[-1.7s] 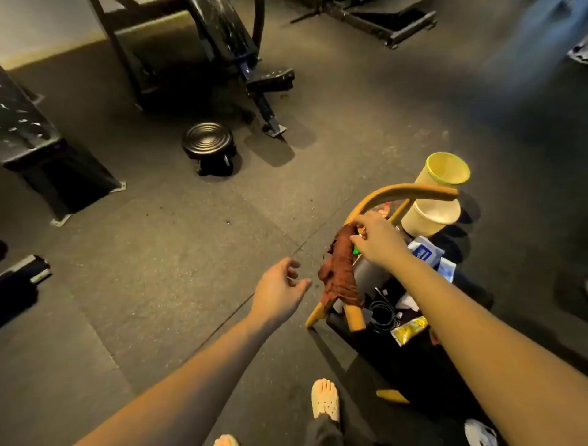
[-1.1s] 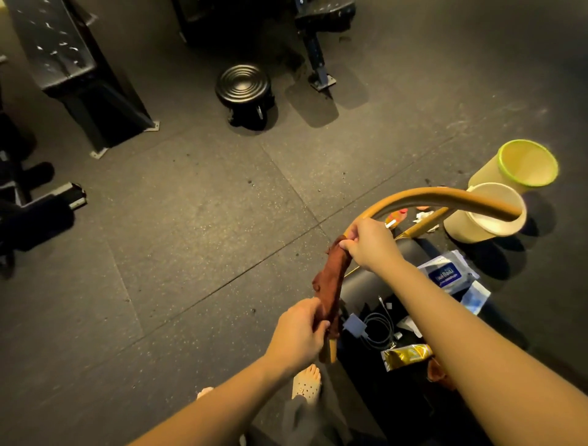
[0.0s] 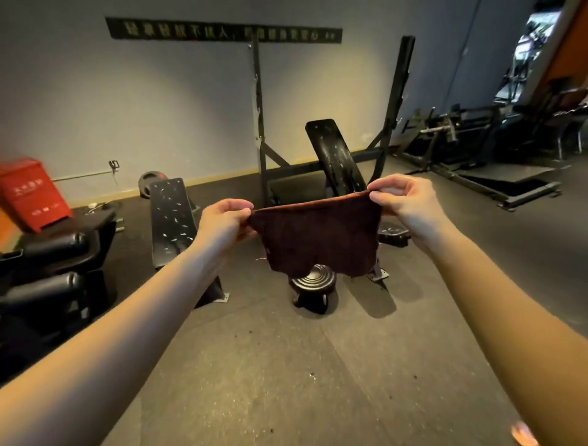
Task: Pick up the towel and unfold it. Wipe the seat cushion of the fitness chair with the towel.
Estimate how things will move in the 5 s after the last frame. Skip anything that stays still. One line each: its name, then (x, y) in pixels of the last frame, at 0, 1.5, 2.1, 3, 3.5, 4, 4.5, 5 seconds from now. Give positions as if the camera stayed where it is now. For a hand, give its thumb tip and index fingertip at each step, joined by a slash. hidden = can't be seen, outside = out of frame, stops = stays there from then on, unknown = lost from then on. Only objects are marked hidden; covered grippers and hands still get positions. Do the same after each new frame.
reddish-brown towel: (318, 235) (322, 163) (341, 155) (363, 171) (356, 196) (361, 217) (359, 213) (364, 218)
left hand: (247, 214)/(254, 209) (307, 163)/(304, 165) (340, 159)/(344, 156) (358, 169)/(359, 170) (359, 193)/(358, 196) (363, 215)/(361, 212) (359, 216)/(357, 216) (367, 217)/(367, 218)
right hand: (370, 198)/(368, 192) (337, 163)/(340, 163) (343, 157)/(340, 159) (365, 174)/(370, 171) (362, 197)/(361, 198) (366, 218)/(365, 220) (360, 218)/(360, 216) (364, 220)/(364, 226)

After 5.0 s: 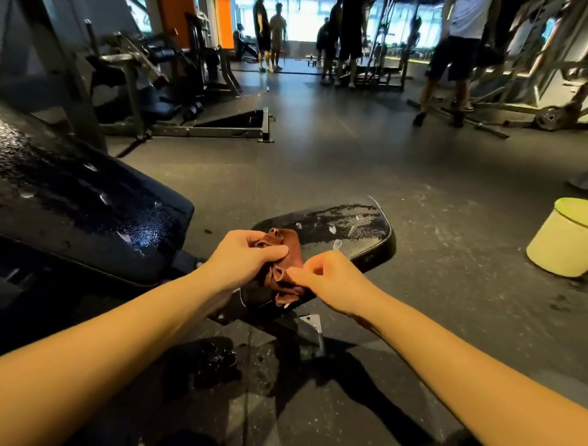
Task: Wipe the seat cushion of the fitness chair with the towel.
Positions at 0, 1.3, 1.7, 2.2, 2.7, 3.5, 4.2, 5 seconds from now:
reddish-brown towel: (283, 265) (301, 228) (297, 218) (319, 248) (313, 255) (336, 219) (307, 215) (330, 239)
left hand: (284, 251)/(284, 254) (297, 232)/(306, 230) (295, 221)/(301, 218) (314, 245)/(323, 245) (318, 256)/(317, 257) (339, 222)/(343, 217) (310, 216)/(310, 213) (333, 241)/(340, 236)
right hand: (289, 271)/(318, 292) (350, 246)/(370, 226) (349, 248)/(369, 222) (350, 250)/(370, 226) (348, 247)/(371, 225) (360, 253)/(368, 220) (362, 250)/(370, 212) (363, 252)/(373, 217)

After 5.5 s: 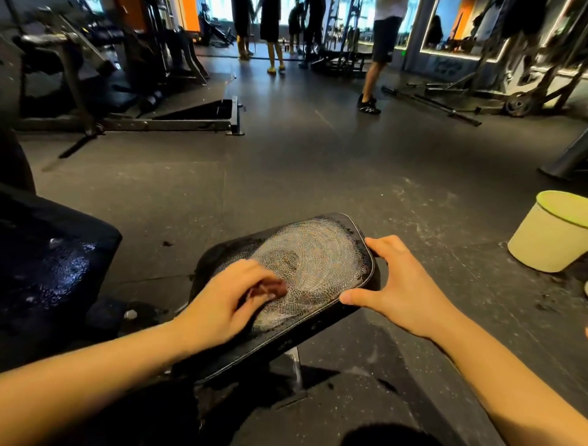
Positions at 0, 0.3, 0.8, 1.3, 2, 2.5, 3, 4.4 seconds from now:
reddish-brown towel: (268, 290) (297, 257) (289, 285) (237, 327) (218, 245) (247, 242) (294, 240) (335, 269)
left hand: (275, 290)/(282, 282) (303, 263)/(310, 255) (289, 287)/(297, 280) (241, 333)/(250, 319) (224, 249)/(228, 243) (253, 244)/(256, 238) (298, 245)/(305, 236) (341, 277)/(352, 266)
right hand: (338, 298)/(350, 241) (338, 296)/(352, 242) (339, 297)/(352, 242) (336, 300)/(345, 254) (337, 298)/(349, 243) (337, 298)/(343, 251) (337, 298)/(344, 248) (338, 298)/(348, 244)

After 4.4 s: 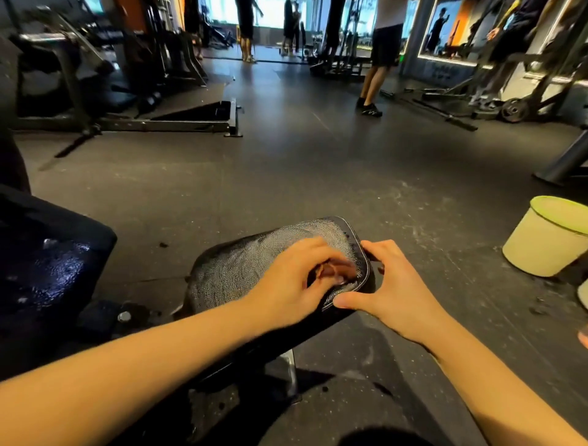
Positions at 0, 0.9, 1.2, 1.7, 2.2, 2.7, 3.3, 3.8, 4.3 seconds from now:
reddish-brown towel: (331, 271) (292, 304) (269, 263) (250, 293) (221, 263) (215, 255) (237, 265) (244, 235) (263, 224)
left hand: (336, 280)/(347, 269) (294, 306)/(309, 296) (273, 271)/(280, 260) (244, 303)/(258, 294) (216, 269)/(222, 259) (210, 258)/(214, 252) (236, 269)/(242, 261) (240, 237)/(246, 231) (260, 224)/(264, 219)
right hand: (333, 301)/(344, 247) (331, 299)/(343, 248) (330, 297)/(337, 250) (329, 300)/(335, 257) (328, 299)/(351, 242) (327, 300)/(352, 243) (327, 299)/(345, 246) stops

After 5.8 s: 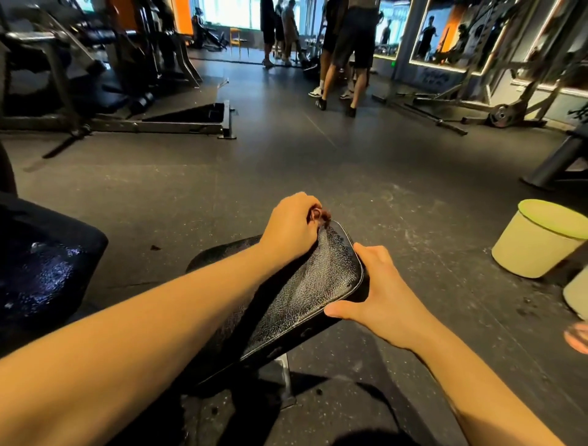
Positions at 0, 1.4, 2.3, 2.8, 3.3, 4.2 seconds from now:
reddish-brown towel: (319, 216) (341, 220) (214, 276) (216, 274) (220, 257) (285, 298)
left hand: (315, 214)/(320, 210) (343, 217)/(344, 216) (223, 262)/(232, 261) (210, 293)/(215, 276) (204, 271)/(219, 259) (277, 313)/(289, 300)
right hand: (324, 308)/(341, 244) (323, 309)/(338, 252) (324, 311)/(329, 257) (324, 311)/(331, 256) (324, 309)/(335, 249) (324, 312)/(331, 254)

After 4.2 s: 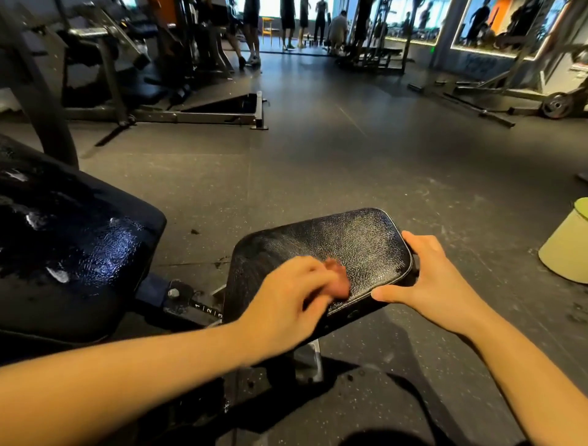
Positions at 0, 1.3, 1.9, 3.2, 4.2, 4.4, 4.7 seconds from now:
reddish-brown towel: (334, 280) (344, 213) (385, 208) (255, 320) (286, 374) (330, 361) (407, 307)
left hand: (325, 293)/(338, 281) (334, 220)/(348, 213) (379, 213)/(393, 208) (245, 336)/(257, 332) (297, 372)/(284, 354) (299, 345)/(303, 333) (305, 320)/(299, 287)
right hand: (371, 295)/(380, 240) (371, 293)/(386, 232) (369, 291)/(393, 239) (373, 294)/(380, 253) (293, 371)/(297, 353) (347, 349)/(347, 351) (419, 291)/(414, 295)

